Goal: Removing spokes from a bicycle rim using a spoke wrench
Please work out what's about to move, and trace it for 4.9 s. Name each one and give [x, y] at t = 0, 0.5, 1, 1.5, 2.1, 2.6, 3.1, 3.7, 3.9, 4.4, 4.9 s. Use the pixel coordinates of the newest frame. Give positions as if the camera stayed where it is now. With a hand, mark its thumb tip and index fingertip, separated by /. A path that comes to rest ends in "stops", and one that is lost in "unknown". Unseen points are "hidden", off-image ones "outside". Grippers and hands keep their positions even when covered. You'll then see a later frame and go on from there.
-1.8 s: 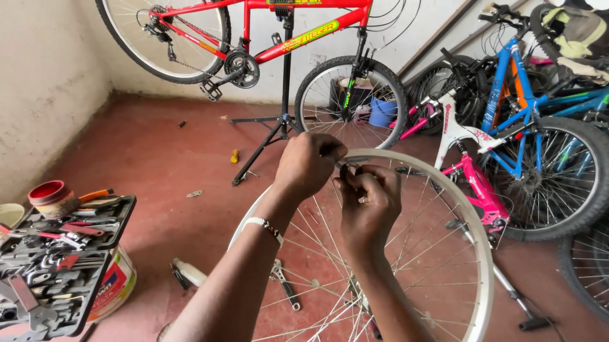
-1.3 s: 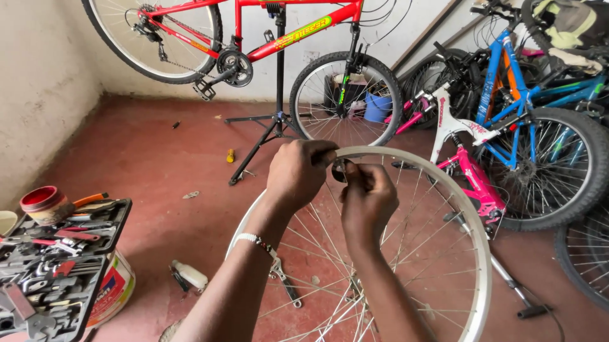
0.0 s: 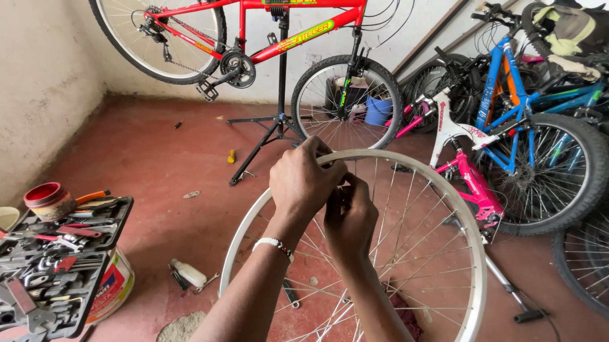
small round black spoke wrench: [342, 183] [333, 173] [336, 173] [334, 173] [330, 173] [330, 174] [334, 177] [327, 176] [327, 174] [327, 174] [331, 171]
left hand: [339, 166]/[327, 159] [322, 155]/[325, 156] [324, 159]/[327, 154] [326, 158]/[329, 154] [320, 166]/[327, 155] [318, 171]/[326, 156] [330, 168]/[320, 160] [318, 161]/[318, 158] stops
right hand: [338, 187]/[343, 178] [316, 185]/[341, 180] [345, 173]/[341, 184] [326, 186]/[336, 191] [341, 177]/[332, 193] [322, 184]/[330, 192] [328, 186]/[337, 179] [321, 187]/[327, 192] [334, 180]/[330, 194] [316, 184]/[326, 194] [341, 175]/[336, 186]

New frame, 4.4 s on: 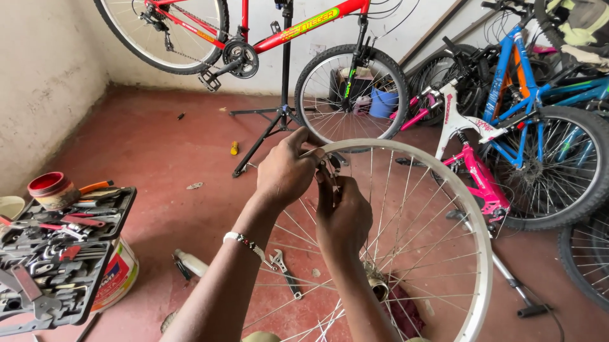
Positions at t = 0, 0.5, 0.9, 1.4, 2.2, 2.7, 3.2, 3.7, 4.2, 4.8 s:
silver spoked bicycle wheel without tire: [359, 268] [361, 268] [363, 267] [348, 269] [345, 276] stops
small round black spoke wrench: [330, 166] [334, 163] [339, 162] [389, 162] [379, 167] [377, 173] [365, 175] [365, 167] stops
left hand: [320, 152]/[326, 147] [319, 150]/[327, 143] [310, 166]/[307, 132] [361, 149]/[366, 138] [344, 157]/[358, 142] stops
right hand: [319, 176]/[329, 187] [345, 167]/[339, 178] [344, 161]/[334, 170] [400, 166]/[371, 170] [383, 170]/[373, 179] [379, 175]/[383, 164] [359, 177]/[365, 173] [360, 172]/[364, 167] [358, 168]/[368, 164] [367, 157]/[376, 152]

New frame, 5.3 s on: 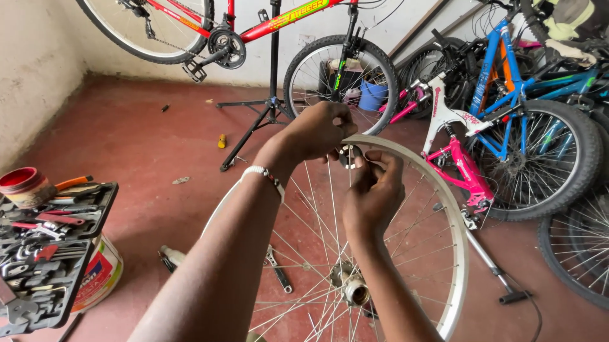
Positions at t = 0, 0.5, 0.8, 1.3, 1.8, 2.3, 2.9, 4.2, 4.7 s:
left hand: [355, 128]/[353, 133] [356, 135]/[354, 135] [352, 134]/[352, 138] [353, 135]/[352, 139] [353, 136]/[349, 138] [356, 153]/[349, 144] [351, 142]/[344, 145] [351, 165]/[336, 150] [348, 142]/[340, 145]
right hand: [362, 159]/[368, 156] [341, 163]/[361, 163] [360, 163]/[361, 167] [341, 166]/[349, 171] [334, 176]/[356, 172] [359, 171]/[350, 179] [354, 169]/[350, 175] [343, 173]/[355, 173] [354, 172]/[358, 171]

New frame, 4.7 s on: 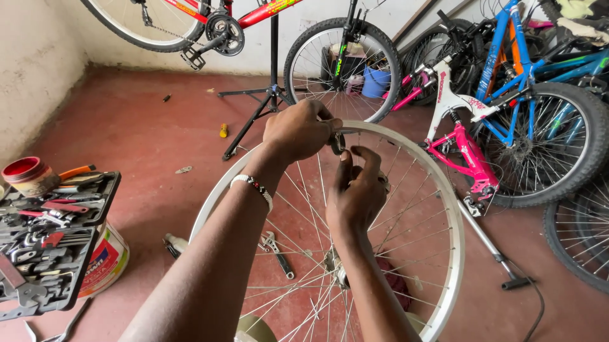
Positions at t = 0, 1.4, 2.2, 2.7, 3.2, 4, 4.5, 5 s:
small round black spoke wrench: [338, 143] [339, 144] [337, 143] [339, 143] [343, 138] [352, 150] [324, 149] [325, 149]
left hand: [340, 123]/[333, 126] [335, 132]/[337, 130] [331, 127]/[336, 122] [332, 124]/[339, 121] [336, 119]/[343, 117] [332, 125]/[339, 117] [333, 102]/[333, 115] [337, 103]/[335, 121]
right hand: [347, 153]/[351, 153] [346, 149]/[344, 167] [324, 156]/[337, 161] [344, 150]/[355, 144] [342, 141]/[343, 142] [352, 146]/[356, 148] [317, 152]/[323, 147] [317, 153]/[325, 148]

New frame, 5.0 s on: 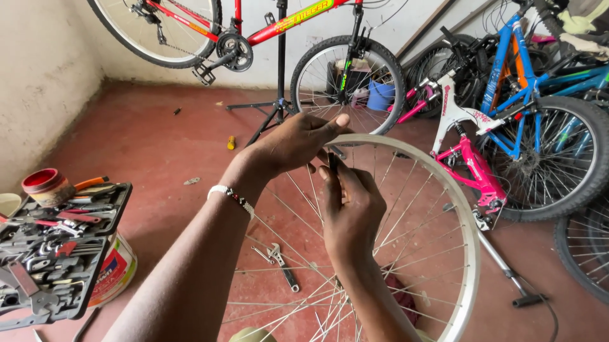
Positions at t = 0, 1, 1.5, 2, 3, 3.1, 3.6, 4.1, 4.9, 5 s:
left hand: [344, 120]/[342, 136] [316, 130]/[319, 145] [323, 146]/[321, 157] [312, 138]/[315, 146] [326, 150]/[311, 150] [328, 150]/[310, 153] [326, 141]/[310, 120] [327, 155]/[317, 116] [320, 141]/[305, 163] [318, 140]/[302, 164]
right hand: [324, 168]/[331, 163] [308, 167]/[339, 157] [337, 153]/[338, 158] [314, 169]/[324, 170] [329, 173]/[317, 190] [335, 169]/[316, 180] [325, 168]/[314, 171] [325, 179]/[318, 173] [325, 173]/[322, 173] [331, 170]/[329, 173]

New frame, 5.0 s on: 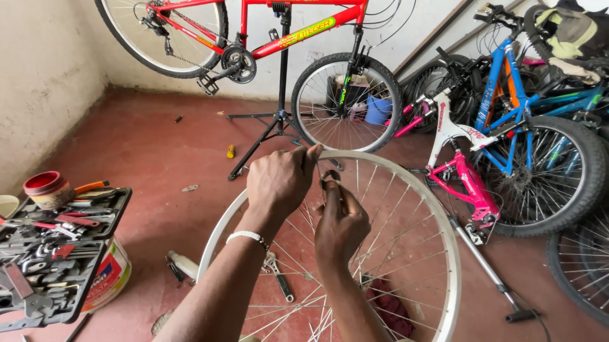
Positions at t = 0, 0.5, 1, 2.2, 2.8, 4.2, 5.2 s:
silver spoked bicycle wheel without tire: [328, 279] [331, 282] [331, 277] [331, 276] [331, 277] [339, 266] [339, 268]
small round black spoke wrench: [329, 180] [319, 173] [317, 171] [313, 171] [311, 172] [317, 178] [317, 181]
left hand: [317, 151]/[300, 173] [302, 154]/[306, 167] [299, 157]/[309, 149] stops
right hand: [328, 179]/[326, 182] [321, 181]/[319, 182] [315, 181]/[315, 178] [310, 178]/[313, 175] [310, 162]/[306, 181] [325, 169]/[314, 184] [325, 170]/[314, 185]

